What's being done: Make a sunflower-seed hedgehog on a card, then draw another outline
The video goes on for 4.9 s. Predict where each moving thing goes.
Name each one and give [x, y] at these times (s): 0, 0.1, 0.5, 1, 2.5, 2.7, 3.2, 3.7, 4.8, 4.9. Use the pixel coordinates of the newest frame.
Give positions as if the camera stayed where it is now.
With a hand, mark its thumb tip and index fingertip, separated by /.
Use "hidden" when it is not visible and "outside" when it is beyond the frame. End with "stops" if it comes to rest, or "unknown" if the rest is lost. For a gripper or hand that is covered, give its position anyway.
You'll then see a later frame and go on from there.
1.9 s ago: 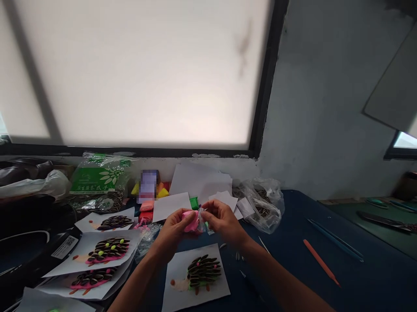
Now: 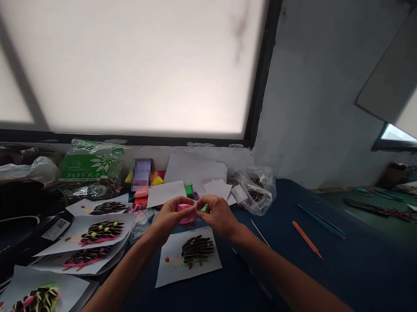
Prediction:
pink clay packet: [186, 213] [187, 213] [187, 212] [182, 207] [163, 207] stops
left hand: [200, 205]/[195, 205] [199, 205]/[195, 204] [200, 205]/[195, 202] [193, 201]/[186, 200] [201, 200]/[195, 214] [200, 196]/[199, 214] [204, 201]/[199, 215] [192, 198]/[190, 201] [187, 207]/[184, 210] [187, 206]/[181, 211]
right hand: [195, 212]/[193, 213] [194, 210]/[193, 212] [194, 209]/[191, 211] [192, 204]/[193, 207] [193, 207]/[190, 207] [196, 205]/[193, 208] [199, 207]/[196, 210] [208, 201]/[204, 206] [204, 215]/[208, 217] [204, 213]/[210, 217]

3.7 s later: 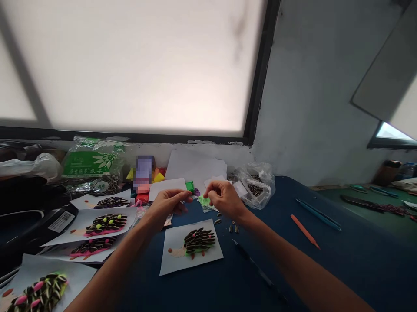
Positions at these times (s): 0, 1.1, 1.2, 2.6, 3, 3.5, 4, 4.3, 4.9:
left hand: [194, 191]/[192, 195] [189, 200]/[186, 204] [189, 199]/[183, 205] [190, 193]/[189, 198] [190, 200]/[189, 204] [190, 197]/[189, 202] [189, 198]/[187, 204] stops
right hand: [210, 195]/[205, 199] [205, 209]/[209, 210] [206, 207]/[212, 210] [207, 208]/[210, 217] [209, 214]/[203, 216] [208, 224]/[204, 226] [209, 225]/[206, 228] [208, 227]/[205, 228] [206, 226]/[202, 230]

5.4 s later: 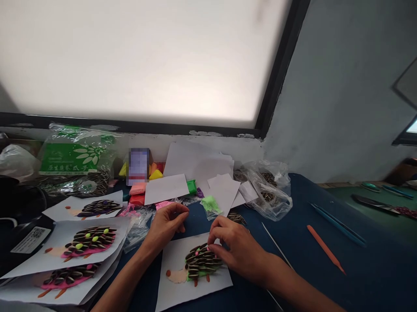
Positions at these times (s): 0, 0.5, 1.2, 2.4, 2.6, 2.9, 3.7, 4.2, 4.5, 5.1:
small pink clay ball: [208, 245] hidden hidden hidden [210, 237] [210, 239] [209, 243] stops
right hand: [211, 246]/[209, 249] [214, 233]/[203, 232] [217, 212]/[225, 228] [215, 226]/[216, 236] [213, 236]/[211, 241] [212, 238]/[212, 245] [213, 242]/[211, 247] [211, 243]/[205, 249] stops

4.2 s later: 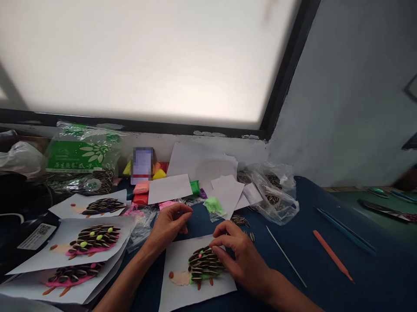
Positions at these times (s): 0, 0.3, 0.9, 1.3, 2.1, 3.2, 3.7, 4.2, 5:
right hand: [215, 246]/[209, 252] [214, 246]/[207, 250] [214, 245]/[209, 252] [215, 246]/[209, 250] [227, 253]/[205, 257] [220, 252]/[213, 251] [217, 251]/[214, 253] [216, 249]/[209, 251] [215, 248]/[212, 254]

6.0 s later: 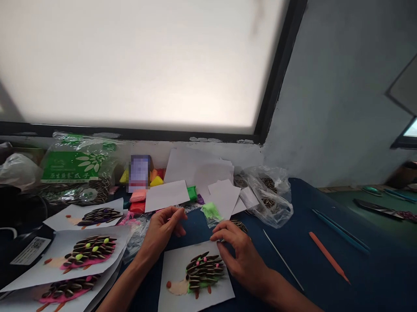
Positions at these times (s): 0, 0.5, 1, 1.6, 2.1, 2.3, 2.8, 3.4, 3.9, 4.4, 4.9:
light green clay packet: [210, 211] [210, 211] [210, 211] [210, 211] [210, 211] [210, 211] [210, 211] [210, 211] [210, 213] [206, 222] [202, 213]
small pink clay ball: hidden hidden [214, 226] [216, 256] [210, 267] [211, 268] [208, 270] stops
left hand: [189, 207]/[187, 219] [190, 210]/[187, 213] [215, 221]/[212, 225] [191, 215]/[192, 221] [185, 223]/[188, 228] [185, 223]/[188, 227] [185, 223]/[187, 228] [182, 224]/[187, 222] [186, 226]/[192, 228] [207, 213]/[207, 213] [204, 211]/[202, 208]
right hand: [221, 243]/[211, 245] [222, 244]/[212, 249] [221, 231]/[216, 232] [217, 256]/[216, 259] [213, 269]/[211, 270] [215, 270]/[212, 270] [212, 272]/[210, 270] [224, 230]/[222, 237] [217, 216]/[218, 217] [211, 215]/[209, 217] [214, 206]/[214, 219]

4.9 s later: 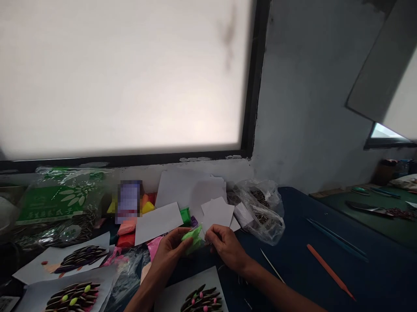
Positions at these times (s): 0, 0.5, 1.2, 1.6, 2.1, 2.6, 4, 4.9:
light green clay packet: [194, 237] [193, 241] [194, 242] [195, 242] [193, 245] [191, 245] [194, 245] [193, 242]
left hand: [194, 236]/[194, 232] [195, 237]/[196, 235] [193, 236]/[196, 232] [197, 240]/[197, 236] [197, 238]/[196, 239] [198, 243]/[194, 242] [195, 237]/[196, 230] [192, 237]/[191, 233]
right hand: [205, 229]/[206, 243] [204, 232]/[203, 243] [204, 233]/[204, 243] [202, 237]/[205, 245] [202, 239]/[202, 248] [201, 245]/[202, 251] [202, 240]/[205, 247] [200, 243]/[204, 248]

